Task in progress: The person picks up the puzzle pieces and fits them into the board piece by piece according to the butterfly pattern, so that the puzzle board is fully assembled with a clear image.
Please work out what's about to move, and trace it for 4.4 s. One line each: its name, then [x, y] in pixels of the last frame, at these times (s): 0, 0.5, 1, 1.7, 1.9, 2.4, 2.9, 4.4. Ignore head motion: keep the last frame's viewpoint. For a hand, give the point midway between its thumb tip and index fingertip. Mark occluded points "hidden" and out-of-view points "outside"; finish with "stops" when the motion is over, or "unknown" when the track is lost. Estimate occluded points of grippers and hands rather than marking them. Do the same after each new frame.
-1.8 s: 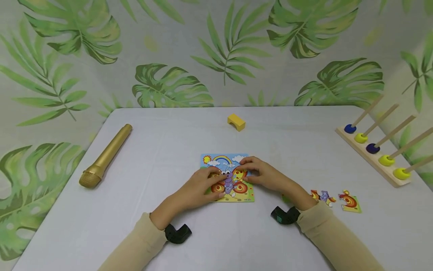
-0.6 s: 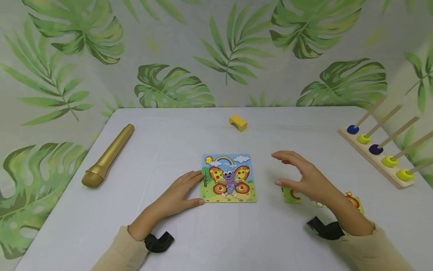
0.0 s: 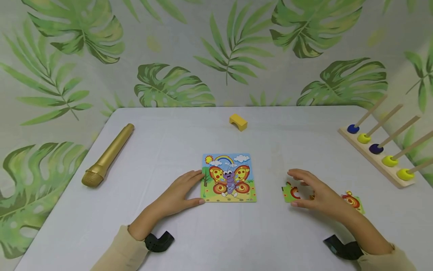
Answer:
green puzzle piece with wing edge and grass: [292, 193] [292, 194] [282, 190] [219, 191] [214, 191] stops
right hand: [291, 187] [287, 192] [277, 190] [217, 189] [213, 189] [218, 185] [216, 187] [311, 179]

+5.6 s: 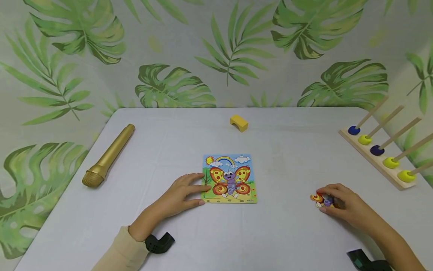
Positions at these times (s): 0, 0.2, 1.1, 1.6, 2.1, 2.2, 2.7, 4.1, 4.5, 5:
puzzle piece with purple butterfly body: [325, 199] [325, 200] [250, 191] [232, 192] stops
right hand: [319, 200] [320, 199] [246, 191] [229, 191] [225, 191] [225, 191] [228, 190] [352, 186] [352, 194] [345, 201]

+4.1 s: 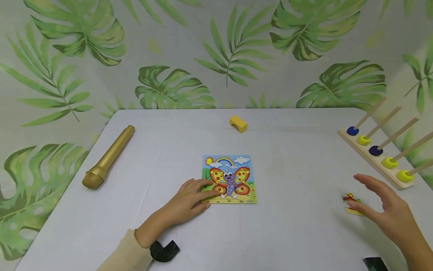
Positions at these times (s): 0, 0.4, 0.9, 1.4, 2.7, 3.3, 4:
puzzle piece with red wing swirl: [353, 204] [353, 204] [351, 205] [335, 196] [246, 192] [246, 192] hidden
left hand: [218, 197] [218, 197] [218, 197] [218, 197] [229, 202] [236, 204] unknown
right hand: [351, 186] [351, 194] [344, 201] [328, 195] [240, 191] [243, 191] unknown

